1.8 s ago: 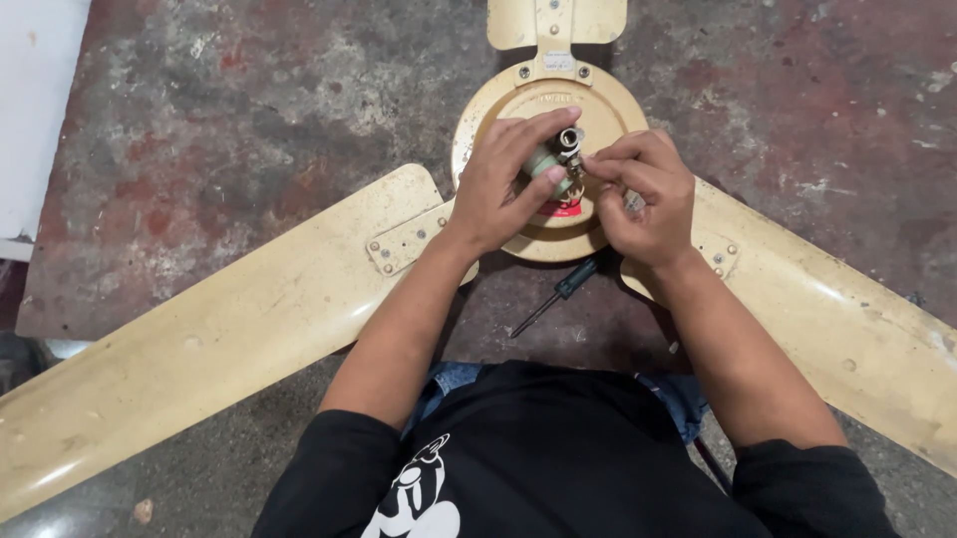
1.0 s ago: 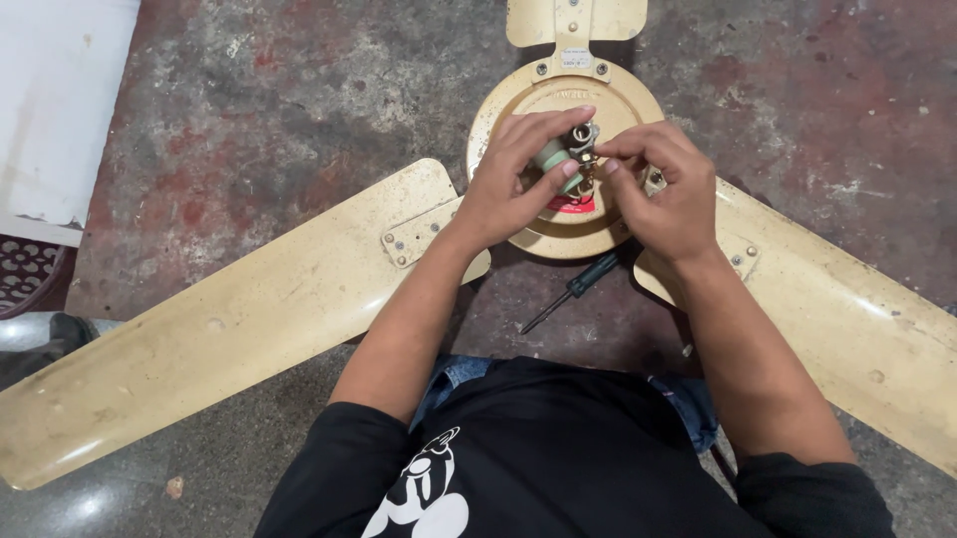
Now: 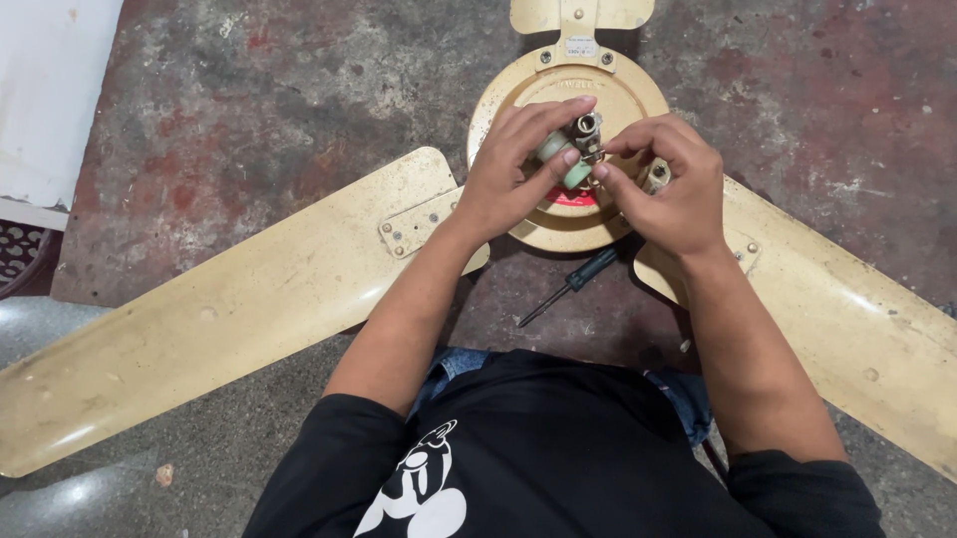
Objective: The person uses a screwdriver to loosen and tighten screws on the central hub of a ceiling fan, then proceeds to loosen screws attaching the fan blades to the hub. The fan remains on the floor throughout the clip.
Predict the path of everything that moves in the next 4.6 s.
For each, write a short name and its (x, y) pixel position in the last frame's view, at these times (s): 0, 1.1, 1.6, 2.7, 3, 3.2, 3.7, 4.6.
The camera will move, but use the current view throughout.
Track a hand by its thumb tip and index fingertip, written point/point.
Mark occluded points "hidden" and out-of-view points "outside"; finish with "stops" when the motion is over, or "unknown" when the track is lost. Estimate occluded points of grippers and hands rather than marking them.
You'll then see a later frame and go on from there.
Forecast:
dark green-handled screwdriver: (573, 282) (574, 288) (556, 301) (667, 151) (708, 138) (708, 125) (705, 128) (710, 133)
left hand: (576, 157)/(588, 103) (544, 126)/(567, 87) (537, 124)/(568, 89) (544, 129)/(575, 92) (583, 163)/(577, 89) (587, 153)/(583, 87) (589, 157)/(588, 88) (578, 161)/(584, 91)
right hand: (604, 167)/(615, 150) (599, 275)/(586, 265) (588, 305)/(564, 291) (694, 156)/(700, 137) (737, 140)/(743, 111) (723, 118)/(739, 91) (723, 126)/(737, 111) (726, 132)/(735, 127)

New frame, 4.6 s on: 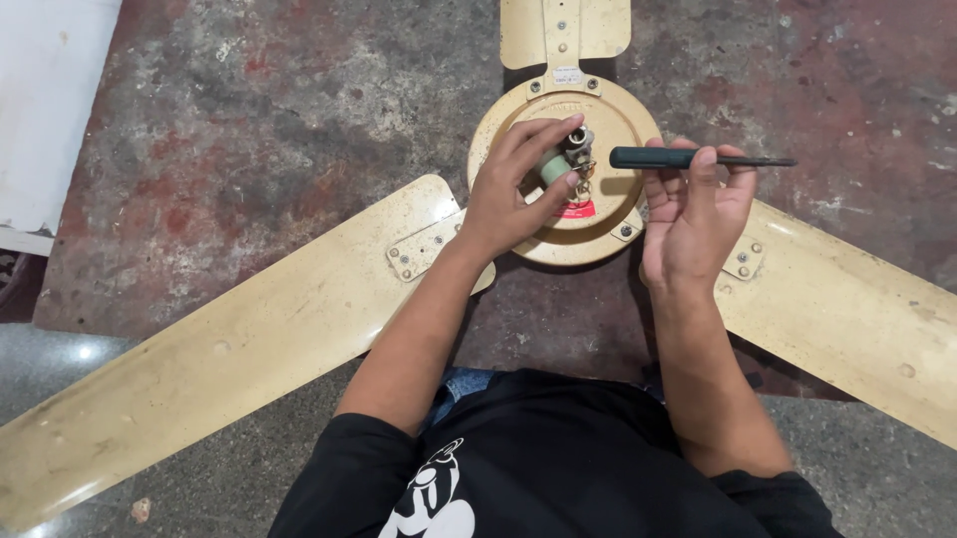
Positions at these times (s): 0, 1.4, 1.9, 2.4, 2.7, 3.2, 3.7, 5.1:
dark green-handled screwdriver: (698, 158) (700, 159) (695, 160) (726, 160) (717, 159) (741, 163) (712, 152) (681, 146)
right hand: (713, 156)/(721, 150) (704, 152)/(714, 143) (695, 155)/(708, 138) (709, 152)/(734, 136) (690, 153)/(716, 135) (722, 163)/(744, 145) (699, 147)/(716, 127) (667, 151)/(675, 129)

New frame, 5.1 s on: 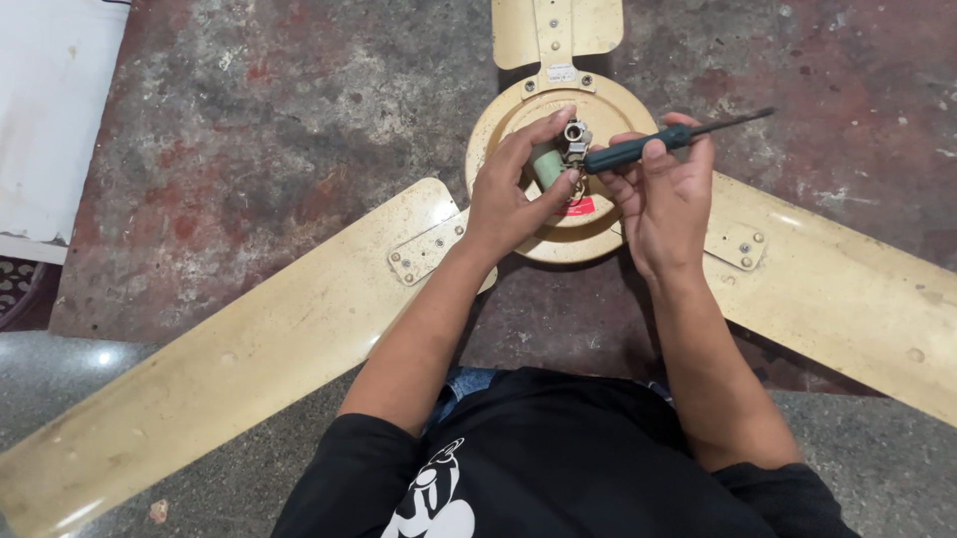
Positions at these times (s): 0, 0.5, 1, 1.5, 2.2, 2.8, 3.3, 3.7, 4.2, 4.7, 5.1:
dark green-handled screwdriver: (674, 138) (708, 146) (704, 146) (703, 149) (685, 159) (696, 160) (673, 166) (670, 170) (618, 170) (596, 173) (608, 170)
left hand: (574, 179)/(565, 114) (573, 179)/(562, 117) (576, 179)/(562, 116) (573, 178)/(555, 119) (576, 181)/(563, 166) (566, 176)/(556, 170) (559, 171)/(552, 169) (562, 169)/(554, 165) (564, 168)/(568, 140) stops
right hand: (660, 143)/(669, 120) (698, 143)/(712, 126) (680, 141)/(700, 123) (688, 145)/(703, 129) (671, 152)/(682, 144) (685, 152)/(695, 144) (652, 162)/(668, 148) (641, 175)/(659, 154) (591, 185)/(600, 155) (571, 179)/(590, 160) (580, 172)/(591, 167)

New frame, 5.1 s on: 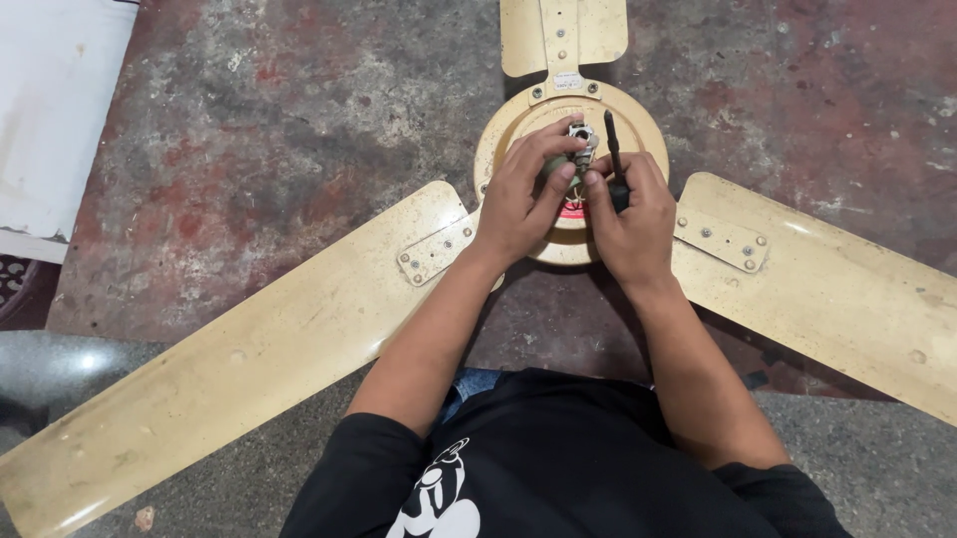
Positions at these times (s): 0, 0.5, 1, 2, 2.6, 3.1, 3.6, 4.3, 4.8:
dark green-handled screwdriver: (616, 170) (638, 165) (638, 155) (653, 133) (657, 135) stops
left hand: (574, 166)/(577, 143) (584, 174)/(574, 129) (567, 154)/(573, 124) (580, 135)/(582, 116) (581, 143)/(585, 115) (581, 143)/(582, 116) (576, 130)/(583, 116) (578, 140)/(583, 113) (583, 150)/(588, 104)
right hand: (589, 172)/(600, 167) (604, 170)/(613, 164) (603, 168)/(618, 149) (621, 141)/(625, 129) stops

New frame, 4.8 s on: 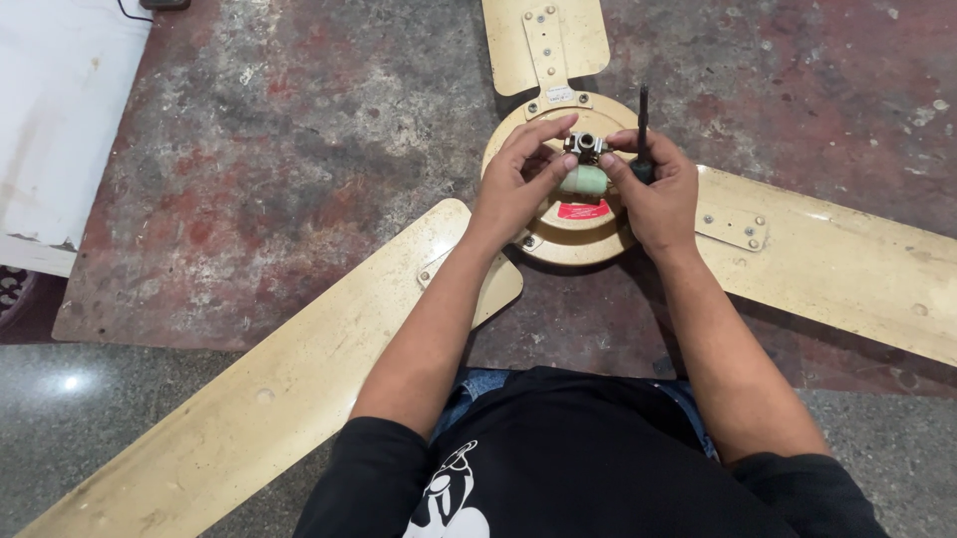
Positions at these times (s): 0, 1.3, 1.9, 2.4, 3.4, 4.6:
dark green-handled screwdriver: (643, 148) (637, 157) (685, 180) (683, 196) (726, 189) (717, 175)
cream three-blade ceiling fan: (573, 178) (566, 184) (556, 181) (546, 163) (560, 158) (556, 160)
left hand: (571, 165)/(573, 123) (564, 162)/(573, 135) (575, 203)/(548, 123) (540, 259)/(515, 195) (533, 243)/(552, 211) (570, 251)/(581, 211)
right hand: (607, 159)/(615, 142) (602, 163)/(612, 153) (704, 156)/(671, 131) (696, 188)/(678, 167) (739, 195)/(726, 184) (718, 173)/(723, 168)

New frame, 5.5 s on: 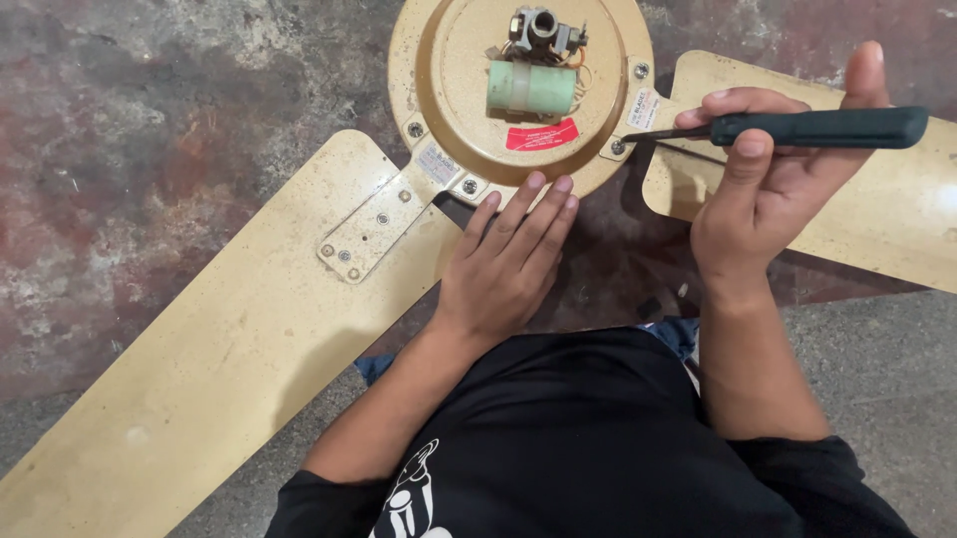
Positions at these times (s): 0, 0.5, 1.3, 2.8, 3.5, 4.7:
dark green-handled screwdriver: (766, 130) (766, 132) (722, 83) (671, 90) (717, 86) (717, 94)
right hand: (749, 139)/(862, 80) (755, 142)/(905, 101) (696, 105)/(858, 7) (659, 106)/(716, 49) (702, 96)/(792, 39) (699, 101)/(811, 56)

